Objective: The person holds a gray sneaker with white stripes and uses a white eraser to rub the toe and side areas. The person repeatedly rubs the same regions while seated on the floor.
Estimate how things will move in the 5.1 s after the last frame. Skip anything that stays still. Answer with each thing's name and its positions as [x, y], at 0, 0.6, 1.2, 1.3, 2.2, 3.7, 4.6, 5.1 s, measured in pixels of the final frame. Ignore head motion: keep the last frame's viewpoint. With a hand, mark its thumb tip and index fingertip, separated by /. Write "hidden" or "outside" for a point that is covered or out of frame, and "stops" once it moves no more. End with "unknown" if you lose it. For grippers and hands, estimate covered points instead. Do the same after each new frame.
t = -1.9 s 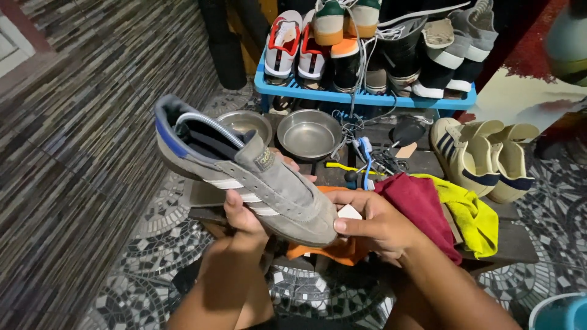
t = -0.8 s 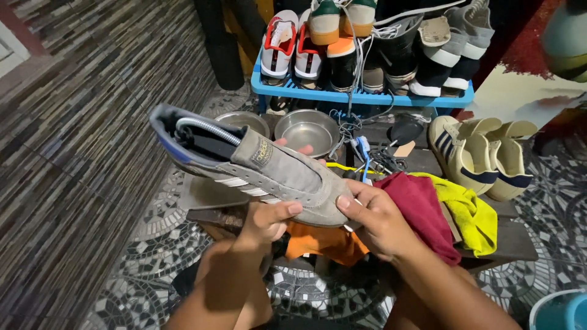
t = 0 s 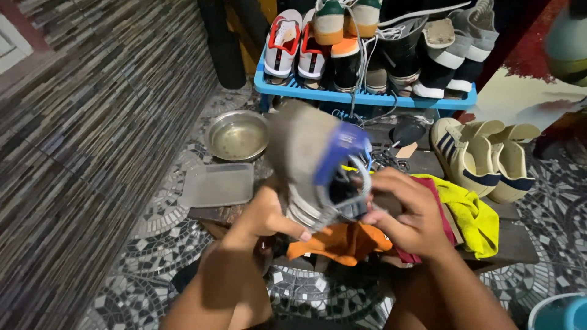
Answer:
gray sneaker with white stripes: [314, 170] [330, 188] [270, 164] [263, 160] [250, 157] [259, 157] stops
white eraser block: hidden hidden [376, 187] [371, 189] [354, 182] [344, 197] [335, 202] [347, 194]
left hand: [310, 238]/[314, 171] [313, 256]/[327, 224] [282, 186]/[301, 153] [270, 182]/[297, 152] [295, 194]/[292, 146] [294, 193]/[308, 156] [289, 188]/[300, 154] [280, 188]/[296, 155]
right hand: [357, 218]/[357, 185] [349, 218]/[349, 217] [367, 200]/[372, 157] [360, 203]/[373, 160] [350, 202]/[360, 162] [343, 201]/[338, 191] [338, 210]/[336, 198] [340, 201]/[341, 183]

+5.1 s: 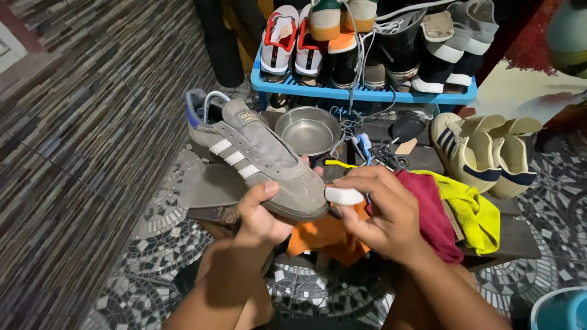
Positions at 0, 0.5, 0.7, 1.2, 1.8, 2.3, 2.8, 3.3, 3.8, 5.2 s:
white eraser block: [344, 195] [347, 194] [354, 184] [352, 196] [351, 197] [354, 198] [349, 186] [348, 189] [348, 185] [344, 193]
left hand: [277, 189]/[293, 155] [282, 194]/[298, 153] [284, 196]/[299, 153] [286, 200]/[303, 155] [283, 199]/[304, 154] [272, 199]/[298, 152] [275, 195]/[297, 156] [280, 195]/[303, 162] stops
right hand: [337, 202]/[337, 185] [337, 199]/[339, 190] [346, 185]/[346, 179] [343, 197]/[345, 193] [337, 198]/[332, 174] [344, 200]/[339, 178] [338, 190]/[336, 174] [340, 189]/[344, 174] [335, 189]/[340, 177] [326, 195]/[334, 176]

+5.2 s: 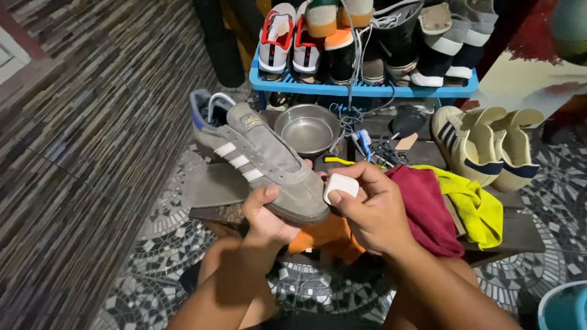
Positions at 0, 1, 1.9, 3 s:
gray sneaker with white stripes: [260, 160] [259, 160] [259, 159] [245, 158]
left hand: [278, 191]/[300, 159] [275, 201]/[295, 157] [287, 203]/[303, 158] [285, 195]/[290, 158]
right hand: [323, 191]/[331, 173] [342, 193]/[335, 177] [341, 184]/[337, 170] [352, 186]/[345, 174]

